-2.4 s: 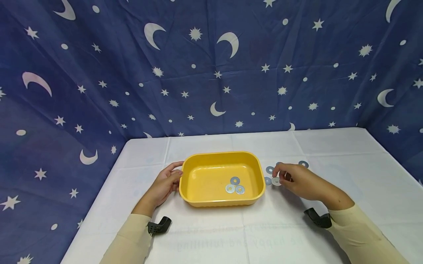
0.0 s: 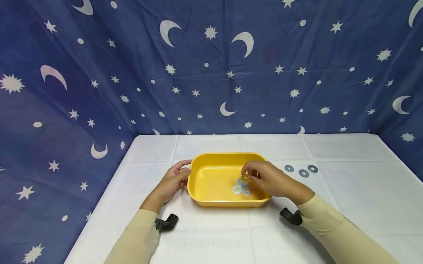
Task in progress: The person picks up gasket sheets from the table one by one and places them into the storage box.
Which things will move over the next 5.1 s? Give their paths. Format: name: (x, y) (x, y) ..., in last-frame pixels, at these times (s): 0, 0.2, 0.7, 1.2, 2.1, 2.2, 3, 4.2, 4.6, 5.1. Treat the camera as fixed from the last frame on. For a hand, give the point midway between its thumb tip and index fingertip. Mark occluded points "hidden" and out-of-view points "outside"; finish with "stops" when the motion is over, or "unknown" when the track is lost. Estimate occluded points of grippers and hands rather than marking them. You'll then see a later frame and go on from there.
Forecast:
silver metal washer: (245, 178) (242, 179) (237, 179) (234, 181) stops
right hand: (244, 178) (242, 178) (236, 179) (233, 179) (231, 180) (231, 180) (234, 165) (277, 161) (278, 167) (275, 177)

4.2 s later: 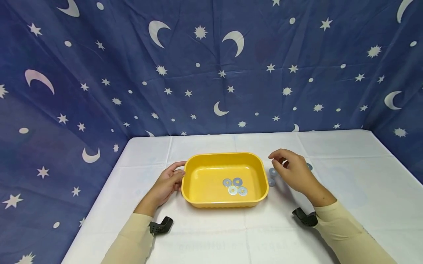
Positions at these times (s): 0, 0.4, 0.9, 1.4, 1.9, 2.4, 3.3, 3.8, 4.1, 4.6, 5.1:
right hand: (271, 160) (272, 166) (270, 176) (269, 181) (269, 182) (270, 182) (270, 182) (270, 182) (270, 182) (270, 182) (270, 177)

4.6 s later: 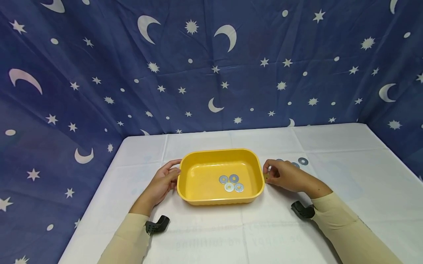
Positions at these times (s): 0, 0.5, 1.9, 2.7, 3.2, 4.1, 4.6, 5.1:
silver metal washer: (266, 176) (266, 174) (257, 173) (237, 172) (231, 172) (227, 172) stops
right hand: (266, 178) (265, 173) (257, 172) (238, 172) (231, 171) (225, 171) stops

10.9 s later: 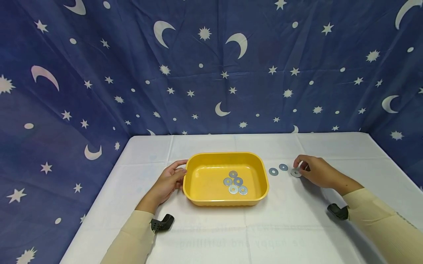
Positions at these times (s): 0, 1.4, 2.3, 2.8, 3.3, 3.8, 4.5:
silver metal washer: (295, 172) (271, 169) (251, 169) (246, 170) (243, 172) stops
right hand: (296, 170) (272, 166) (250, 168) (246, 169) (243, 170) (244, 173) (242, 174)

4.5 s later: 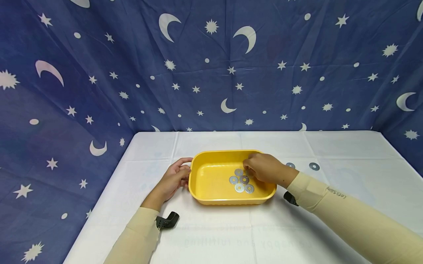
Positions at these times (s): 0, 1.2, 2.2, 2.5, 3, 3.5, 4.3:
right hand: (248, 172) (255, 166) (294, 166) (300, 168) (307, 167) (311, 166) (313, 167)

